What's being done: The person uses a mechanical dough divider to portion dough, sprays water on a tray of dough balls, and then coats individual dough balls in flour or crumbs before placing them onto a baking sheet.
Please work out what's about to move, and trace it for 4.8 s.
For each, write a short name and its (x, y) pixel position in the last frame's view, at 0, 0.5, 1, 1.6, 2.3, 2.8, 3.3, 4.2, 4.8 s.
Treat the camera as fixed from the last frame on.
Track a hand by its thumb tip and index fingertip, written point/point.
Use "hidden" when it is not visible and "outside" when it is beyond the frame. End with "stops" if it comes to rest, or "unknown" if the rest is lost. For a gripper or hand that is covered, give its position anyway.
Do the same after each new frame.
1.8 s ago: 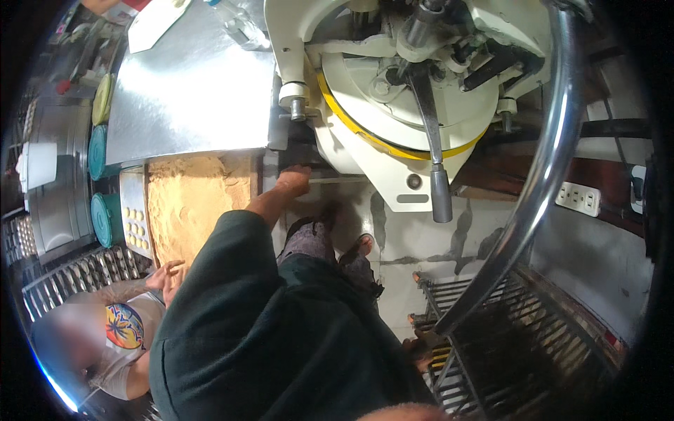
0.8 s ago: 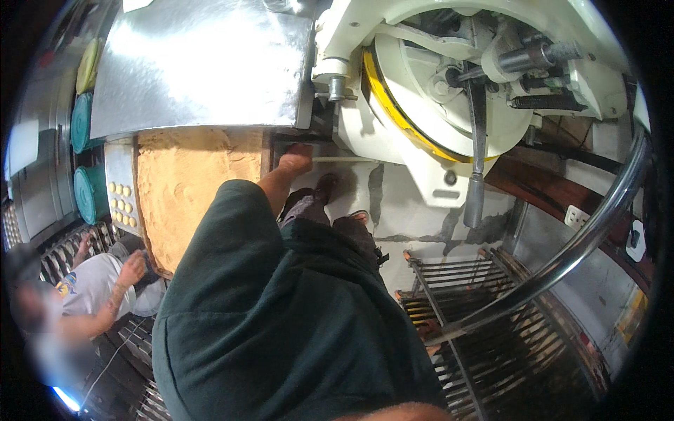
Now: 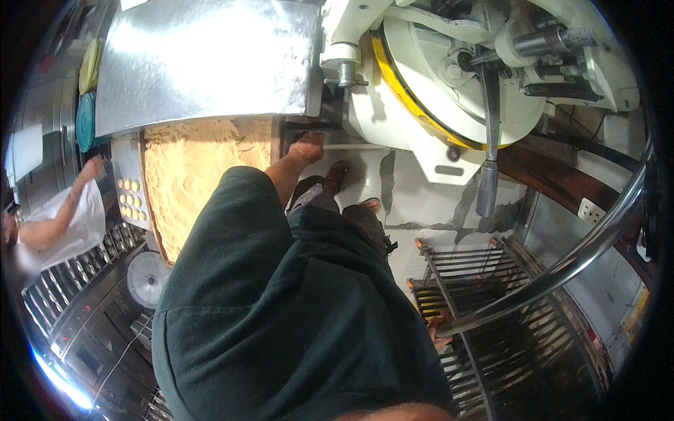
long curved chrome lever: (592, 246) (591, 247) (590, 246) (591, 248) (591, 248) (589, 250) (591, 253) (588, 262) (546, 252)
left hand: (319, 151)/(318, 141) (316, 146)/(317, 141) (316, 147)/(316, 140) (318, 150)/(315, 141) (319, 149)/(318, 139) (316, 147)/(318, 140) (317, 147)/(317, 141) (329, 156)/(320, 141) (330, 142)/(313, 135)
right hand: (441, 320)/(448, 318) (439, 319)/(440, 313) (438, 317)/(441, 312) (432, 321)/(440, 315) (438, 318)/(441, 314) (438, 318)/(443, 315) (438, 321)/(441, 315) (435, 320)/(440, 315) (429, 317)/(436, 312)

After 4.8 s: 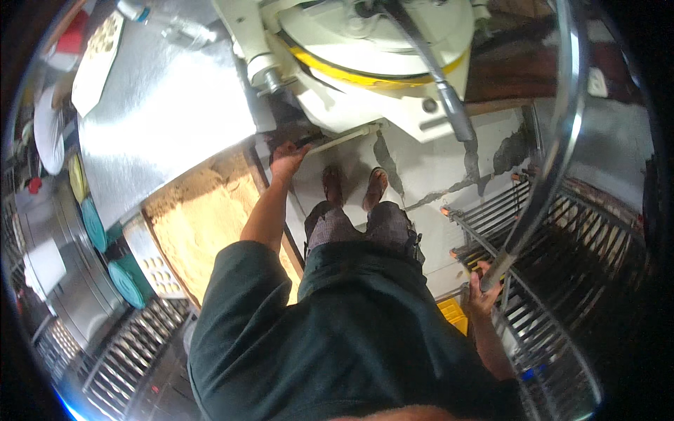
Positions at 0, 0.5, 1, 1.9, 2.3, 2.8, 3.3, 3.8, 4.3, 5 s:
long curved chrome lever: (560, 153) (523, 129) hidden hidden hidden hidden hidden hidden hidden hidden
lever with red knob: (292, 155) (335, 128) (337, 143) stops
white octagonal dough plate: (395, 105) (395, 105) (395, 105) (395, 105) (395, 105) (389, 98) (417, 155) (326, 202) (186, 197) (154, 182)
left hand: (310, 147)/(294, 149) (359, 123)/(342, 122) (260, 100)/(252, 98) (253, 96)/(245, 96) (251, 91)/(244, 92) (275, 107)/(272, 107) (321, 148)/(336, 142) (282, 272)/(292, 243) (189, 239)/(194, 216) (208, 240)/(210, 233)

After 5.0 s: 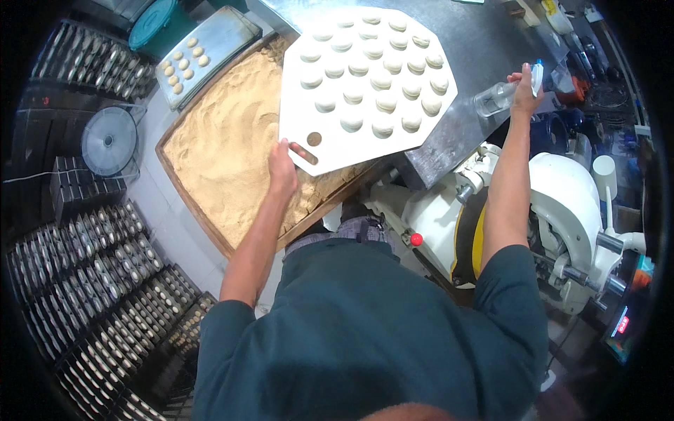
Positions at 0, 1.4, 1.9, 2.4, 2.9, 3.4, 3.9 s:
white octagonal dough plate: (366, 86) (343, 83) stops
clear spray bottle: (503, 97) (414, 99) (438, 85) (446, 151) (463, 149) (430, 198) (423, 204)
left hand: (284, 140)/(291, 140) (242, 176)/(246, 176) (239, 190)/(241, 189) (252, 175)/(257, 174) (252, 175)/(256, 175) (255, 178)/(259, 177) (259, 171)/(262, 170)
right hand: (520, 64)/(520, 68) (366, 50)/(389, 52) (402, 36)/(413, 44) (412, 93)/(423, 98) (446, 92)/(454, 105) (413, 136)/(420, 147) (397, 144)/(404, 151)

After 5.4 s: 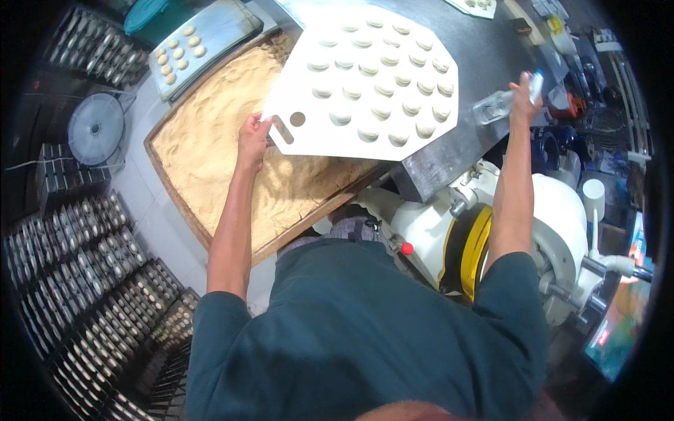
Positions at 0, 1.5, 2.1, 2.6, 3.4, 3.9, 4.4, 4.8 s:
white octagonal dough plate: (369, 84) (309, 134) (219, 142) (227, 125) (324, 109) (335, 75) (352, 11) (342, 23)
left hand: (269, 119)/(268, 115) (270, 96)/(322, 64) (181, 177)/(179, 171) (179, 157)/(184, 162) (293, 177)/(302, 160) (250, 64)/(235, 56) (239, 217)/(232, 209) (187, 275)/(179, 268)
right hand: (523, 71)/(524, 73) (379, 245)/(398, 250) (407, 80)/(411, 69) (362, 28)/(374, 43) (310, 207)/(308, 189) (406, 140)/(411, 108) (360, 59)/(377, 42) (263, 188)/(263, 174)

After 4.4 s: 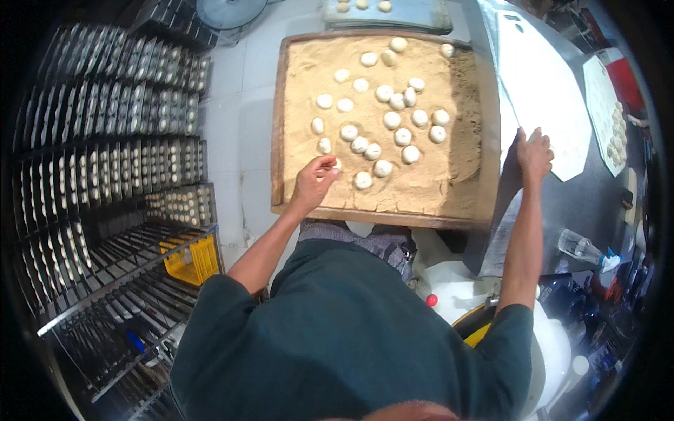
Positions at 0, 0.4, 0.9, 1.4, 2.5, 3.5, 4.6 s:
round dough ball: (325, 145) (325, 145) (325, 145) (329, 109) (327, 93) outside outside
round dough ball: (318, 125) (318, 125) (318, 125) (341, 105) (345, 114) (407, 14) (412, 16)
round dough ball: (369, 59) (369, 59) (369, 59) (369, 59) (369, 59) (369, 59) (405, 52)
round dough ball: (361, 85) (361, 85) (361, 85) (361, 85) (361, 85) (361, 85) (402, 75)
left hand: (339, 170)/(336, 158) (238, 176)/(236, 165) (213, 141)/(214, 130) (319, 113)/(335, 108) (315, 97)/(326, 96) (402, 6)/(418, 6) (386, 54)/(398, 57)
right hand: (521, 133)/(541, 131) (376, 163)/(386, 152) (349, 108)/(359, 101) (340, 120)/(350, 113) (343, 118)/(354, 120) (397, 10)/(415, 14) (387, 81)/(401, 80)

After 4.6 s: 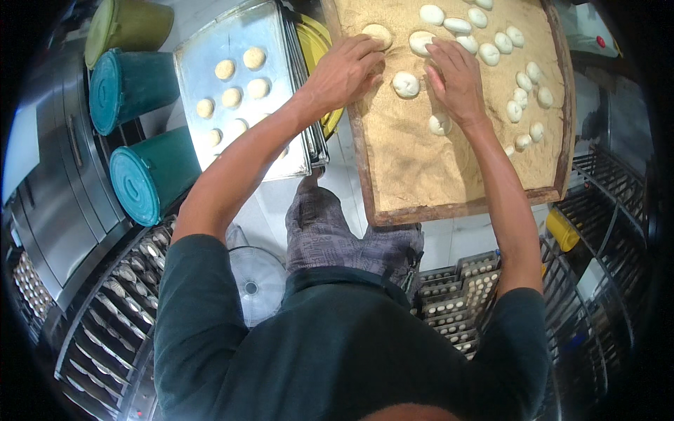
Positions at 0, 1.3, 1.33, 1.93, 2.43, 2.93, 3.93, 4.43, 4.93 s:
round dough ball: (376, 38) (376, 19) (374, 20) (222, 64) (212, 76) (201, 80) stops
round dough ball: (422, 43) (416, 44) (412, 42) (332, 31) (201, 56) (193, 57) stops
round dough ball: (405, 84) (405, 84) (405, 84) (405, 84) (405, 84) (405, 84) (402, 88) (401, 75) (403, 60)
round dough ball: (432, 15) (432, 15) (432, 15) (432, 15) (432, 15) (432, 15) (446, 61) (433, 71) (446, 63)
left hand: (375, 70)/(384, 51) (370, 16)/outside (367, 20)/outside (222, 66)/(215, 59) (209, 76)/(206, 78) (240, 63)/(231, 52) (395, 97)/(402, 81) (395, 79)/(396, 54) (395, 68)/(392, 51)
right hand: (427, 67)/(427, 45) (428, 43)/(432, 29) (426, 47)/(430, 32) (345, 33)/(353, 21) (200, 54)/(208, 42) (300, 42)/(302, 28) (440, 71)/(452, 56) (431, 80)/(433, 68) (443, 69)/(449, 53)

